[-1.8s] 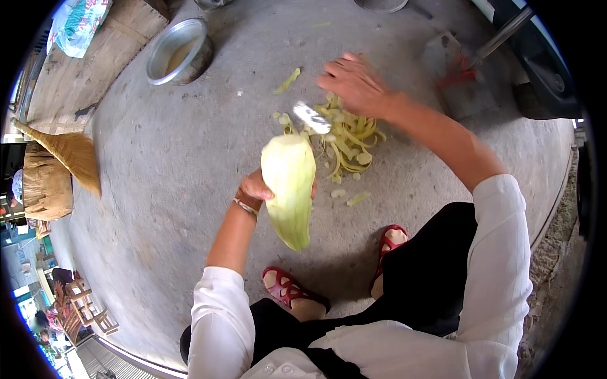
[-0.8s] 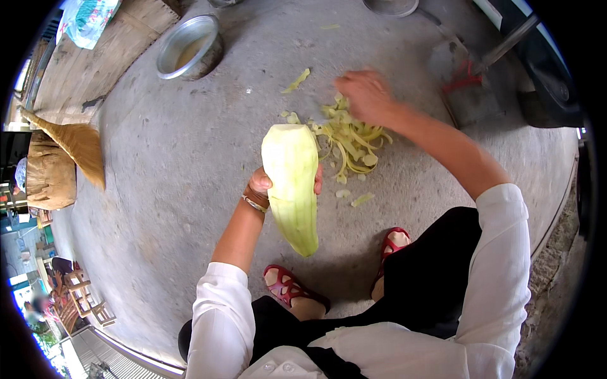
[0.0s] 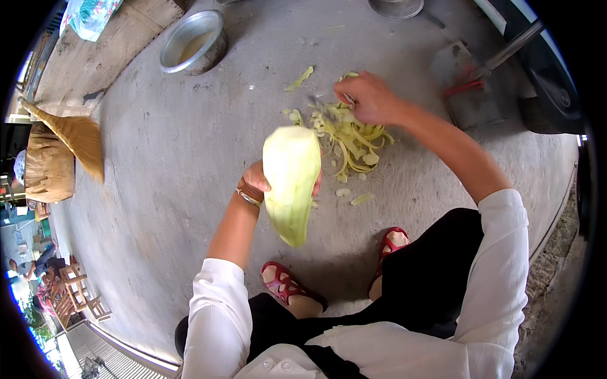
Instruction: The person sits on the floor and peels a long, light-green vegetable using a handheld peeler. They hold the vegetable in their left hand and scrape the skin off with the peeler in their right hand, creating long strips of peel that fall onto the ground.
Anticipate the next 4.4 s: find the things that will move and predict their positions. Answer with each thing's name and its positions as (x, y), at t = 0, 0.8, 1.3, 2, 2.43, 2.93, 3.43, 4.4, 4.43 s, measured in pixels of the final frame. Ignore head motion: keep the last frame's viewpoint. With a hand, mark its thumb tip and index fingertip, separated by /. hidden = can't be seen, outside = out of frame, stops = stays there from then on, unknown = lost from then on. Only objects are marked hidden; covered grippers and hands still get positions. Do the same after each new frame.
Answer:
long light-green gourd: (291, 184) (287, 141) (273, 140) (284, 141) stops
metal vegetable peeler: (327, 105) (345, 102) (349, 96) (353, 121) (349, 123) (348, 122) (347, 123) (342, 133) (344, 134)
left hand: (266, 189)/(319, 155) (249, 114)/(259, 109) (235, 133)/(237, 133) (250, 136)/(249, 138) (251, 137)/(251, 142) (252, 136)/(251, 139) (250, 133)/(249, 138) stops
right hand: (358, 107)/(351, 101) (342, 106)/(347, 102) (365, 112)/(369, 108) (367, 125)/(369, 116) (364, 124)/(363, 110) (363, 122)/(366, 115) (355, 120)/(360, 113) (360, 137)/(358, 134) (358, 140)/(356, 137)

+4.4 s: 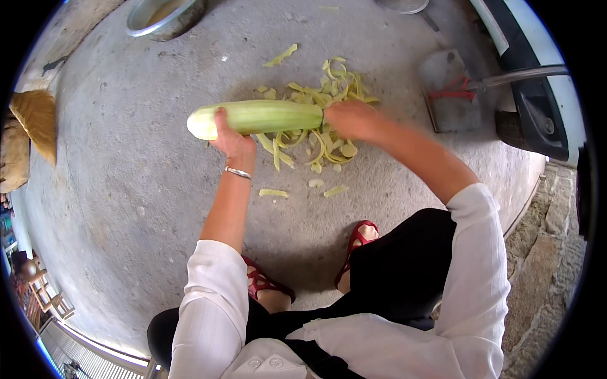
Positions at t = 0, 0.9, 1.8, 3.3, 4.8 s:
long light-green gourd: (254, 117) (246, 110) (249, 108) (252, 99) (259, 107)
metal vegetable peeler: (324, 118) (327, 105) (358, 90) (339, 99) (340, 118)
left hand: (221, 109)/(214, 110) (197, 105)/(200, 102) (185, 109)/(203, 92) (235, 93)/(256, 81) (265, 101)/(259, 97)
right hand: (339, 127)/(337, 124) (343, 115)/(344, 105) (350, 118)/(342, 103) (324, 125)/(322, 120) (349, 130)/(361, 136)

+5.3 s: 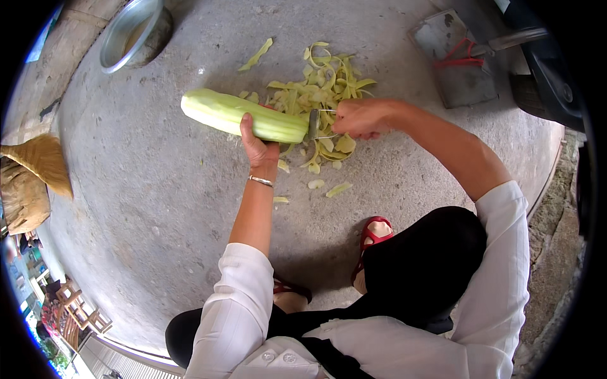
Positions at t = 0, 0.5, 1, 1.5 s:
left hand: (248, 115)/(254, 106) (251, 116)/(256, 109) (251, 114)/(256, 108) (259, 99)/(235, 113)
right hand: (337, 130)/(349, 131) (332, 135)/(345, 134) (326, 137)/(340, 134) (323, 128)/(337, 130)

